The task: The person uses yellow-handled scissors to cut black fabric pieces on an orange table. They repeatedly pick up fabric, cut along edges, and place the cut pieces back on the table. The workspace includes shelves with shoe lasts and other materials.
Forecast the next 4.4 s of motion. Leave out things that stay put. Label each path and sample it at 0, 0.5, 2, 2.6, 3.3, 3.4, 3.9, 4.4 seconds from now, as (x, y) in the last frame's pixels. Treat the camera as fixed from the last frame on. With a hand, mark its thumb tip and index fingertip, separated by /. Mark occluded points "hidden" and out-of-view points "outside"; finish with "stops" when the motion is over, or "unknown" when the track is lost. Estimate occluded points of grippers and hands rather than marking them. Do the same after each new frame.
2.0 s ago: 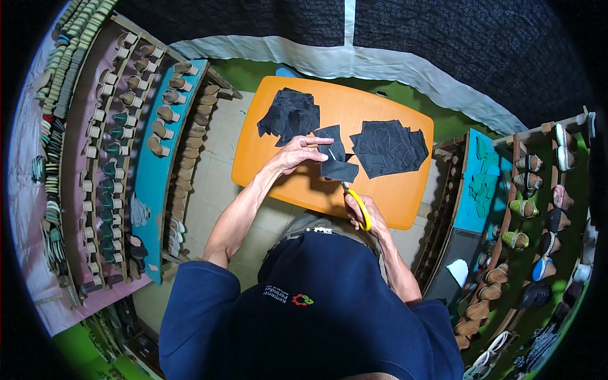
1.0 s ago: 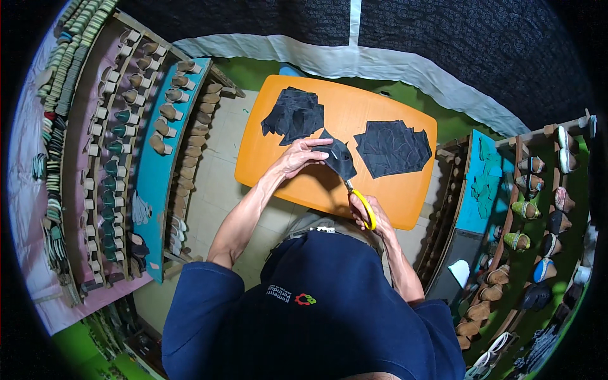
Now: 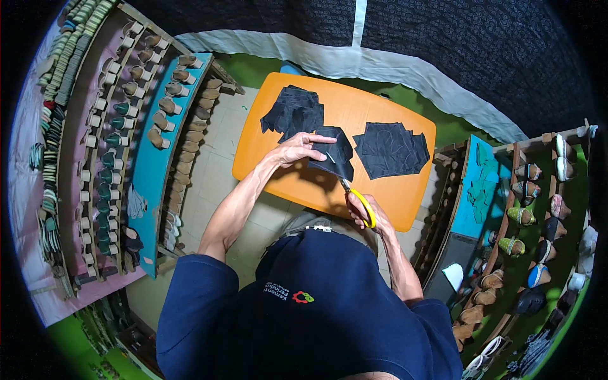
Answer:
black fabric piece: (333, 152) (333, 149) (337, 155) (337, 157) (340, 165) (340, 166) (341, 168) (300, 123)
left hand: (323, 161)/(334, 142) (324, 156)/(332, 138) (335, 164)/(337, 139) (333, 159)/(334, 138) (337, 172)/(338, 141) (338, 172)/(338, 140) (339, 178)/(342, 165) (294, 125)/(286, 109)
right hand: (350, 192)/(354, 212) (349, 193)/(352, 210) (346, 190)/(345, 207) (343, 195)/(346, 210) (343, 193)/(344, 209) (344, 193)/(344, 208) (349, 185)/(346, 203) (342, 207)/(357, 214)

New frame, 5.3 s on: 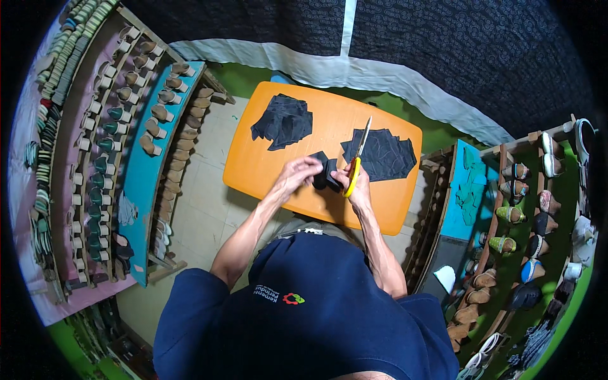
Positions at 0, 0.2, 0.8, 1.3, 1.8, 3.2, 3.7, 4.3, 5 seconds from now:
yellow-handled scissors: (357, 161) (354, 152) (342, 181) (332, 180) (333, 179) (337, 182) (336, 179) (336, 177) (334, 183)
black fabric piece: (325, 172) (322, 163) (304, 126) (304, 141) (306, 143) (302, 135) (305, 139) (308, 140) (314, 150)
left hand: (320, 170)/(320, 163) (316, 184)/(323, 165) (313, 129)/(301, 114) (322, 149)/(309, 130) (325, 150)/(311, 132) (315, 149)/(312, 127) (316, 152)/(312, 130) (321, 151)/(313, 130) (321, 146)/(315, 132)
right hand: (333, 173)/(345, 169) (329, 164)/(341, 160) (333, 183)/(333, 193) (327, 180)/(323, 192) (329, 178)/(324, 191) (330, 185)/(336, 199) (330, 179)/(326, 194) (332, 177)/(332, 196) (329, 186)/(329, 200)

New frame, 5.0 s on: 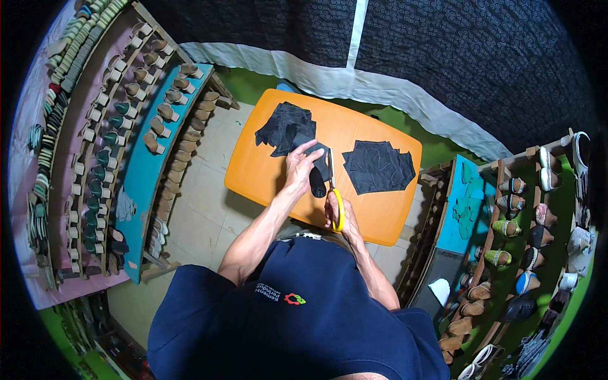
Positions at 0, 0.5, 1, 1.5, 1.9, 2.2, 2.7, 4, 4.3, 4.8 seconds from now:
yellow-handled scissors: (334, 191) (337, 194) (338, 195) (340, 202) (334, 206) (333, 206) (336, 203) (336, 193) stops
black fabric piece: (316, 159) (314, 157) (314, 156) (312, 165) (300, 162) (299, 183) (309, 155) (317, 145) (319, 148) (320, 150)
left hand: (323, 154)/(318, 141) (324, 165)/(325, 145) (323, 163)/(323, 145) (316, 161)/(317, 152) (308, 156)/(307, 147) (304, 171)/(301, 162) (315, 157)/(316, 137) (325, 158)/(324, 132) (326, 160)/(326, 137) (327, 164)/(327, 140)
right hand: (329, 193)/(328, 208) (329, 198)/(333, 210) (330, 199)/(337, 214) (333, 205)/(334, 218) (328, 212)/(331, 223) (327, 212)/(330, 224) (327, 209)/(331, 217) (326, 201)/(330, 212) (327, 200)/(331, 211) (328, 195)/(333, 210)

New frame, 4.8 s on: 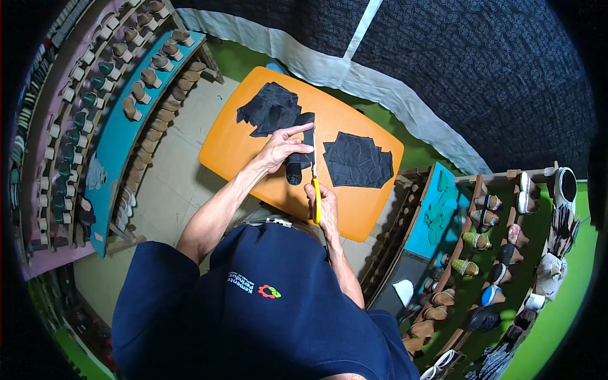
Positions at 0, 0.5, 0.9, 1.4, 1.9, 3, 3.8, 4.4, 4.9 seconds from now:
yellow-handled scissors: (315, 180) (317, 180) (319, 179) (320, 178) (321, 177) (323, 178) (326, 199) (331, 198) (342, 183)
black fabric piece: (304, 136) (303, 136) (304, 137) (305, 143) (307, 144) (310, 148) (269, 122) (269, 115) (269, 115)
black fabric piece: (295, 167) (295, 167) (295, 167) (295, 167) (295, 167) (295, 167) (295, 167) (299, 166) (312, 183)
left hand: (309, 151)/(312, 127) (308, 144)/(311, 125) (311, 146)/(314, 126) (313, 152)/(315, 128) (314, 152)/(315, 127) (315, 160)/(318, 139) (277, 126)/(259, 107) (292, 159)/(289, 158) (286, 179)/(306, 175)
right hand: (306, 184)/(309, 199) (308, 185)/(309, 198) (310, 184)/(311, 197) (312, 182)/(311, 194) (312, 182)/(314, 196) (313, 180)/(315, 195) (318, 204)/(322, 220) (324, 200)/(324, 218) (317, 193)/(332, 184)

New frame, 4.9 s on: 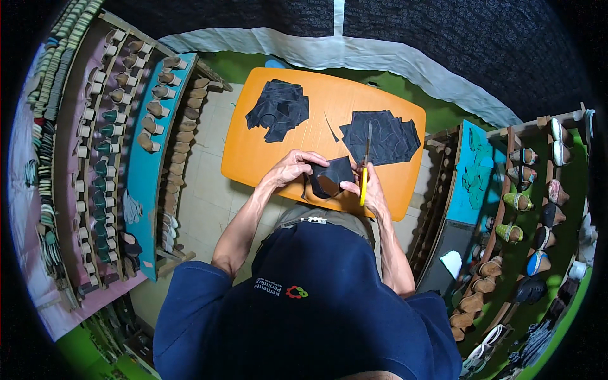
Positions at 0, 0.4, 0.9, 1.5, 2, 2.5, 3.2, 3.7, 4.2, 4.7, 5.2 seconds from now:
yellow-handled scissors: (365, 167) (353, 160) (348, 148) (342, 163) (327, 156) (324, 152) (325, 154) (329, 155) stops
black fabric piece: (332, 176) (314, 169) (322, 176) (273, 117) (277, 123) (282, 123) (280, 125) (279, 122) (284, 124) (290, 131) (285, 132)
left hand: (307, 175)/(326, 166) (291, 163)/(302, 151) (312, 175)/(321, 157) (301, 111)/(292, 97) (309, 117)/(294, 100) (310, 121)/(294, 107) (306, 122)/(295, 103) (303, 123)/(296, 103) (303, 122)/(298, 106) (313, 129)/(307, 112) (315, 130)/(308, 114)
right hand: (341, 183)/(355, 169) (332, 179)/(345, 171) (333, 173)/(341, 163) (331, 169)/(336, 175) (318, 161)/(318, 173) (315, 154)/(313, 168) (317, 157)/(322, 175) (322, 160)/(333, 177) (323, 161)/(324, 176) (327, 155)/(327, 173) (324, 156)/(326, 176)

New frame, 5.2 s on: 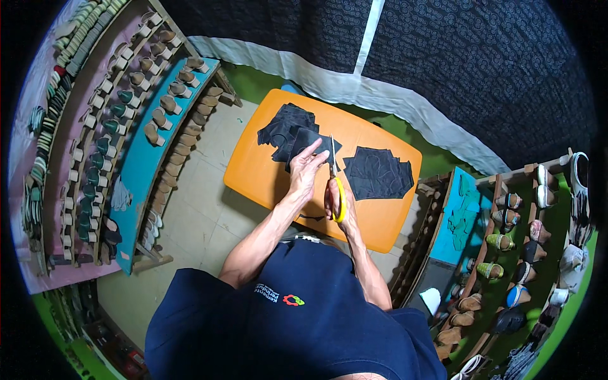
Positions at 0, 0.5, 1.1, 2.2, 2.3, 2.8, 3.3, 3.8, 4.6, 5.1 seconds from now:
yellow-handled scissors: (337, 180) (336, 191) (331, 189) (343, 186) (354, 184) (346, 184) (331, 198) (331, 197) (333, 194) (333, 190)
black fabric piece: (313, 147) (301, 151) (306, 150) (321, 162) (327, 171) (318, 167) (307, 147) (308, 147) (313, 150) (313, 151)
left hand: (326, 155)/(321, 140) (316, 153)/(314, 138) (323, 160)/(321, 140) (330, 183)/(330, 149) (327, 198)/(337, 160) (325, 169)/(326, 158) (317, 159)/(317, 133) (318, 158)/(317, 131) (321, 162)/(320, 135) (323, 164)/(322, 136)
right hand: (330, 180)/(328, 199) (328, 195)/(327, 209) (321, 195)/(325, 203) (333, 190)/(335, 203) (338, 185)/(341, 195) (322, 192)/(333, 193) (323, 204)/(323, 213) (323, 204)/(327, 215) (322, 200)/(326, 210) (324, 195)/(328, 207)

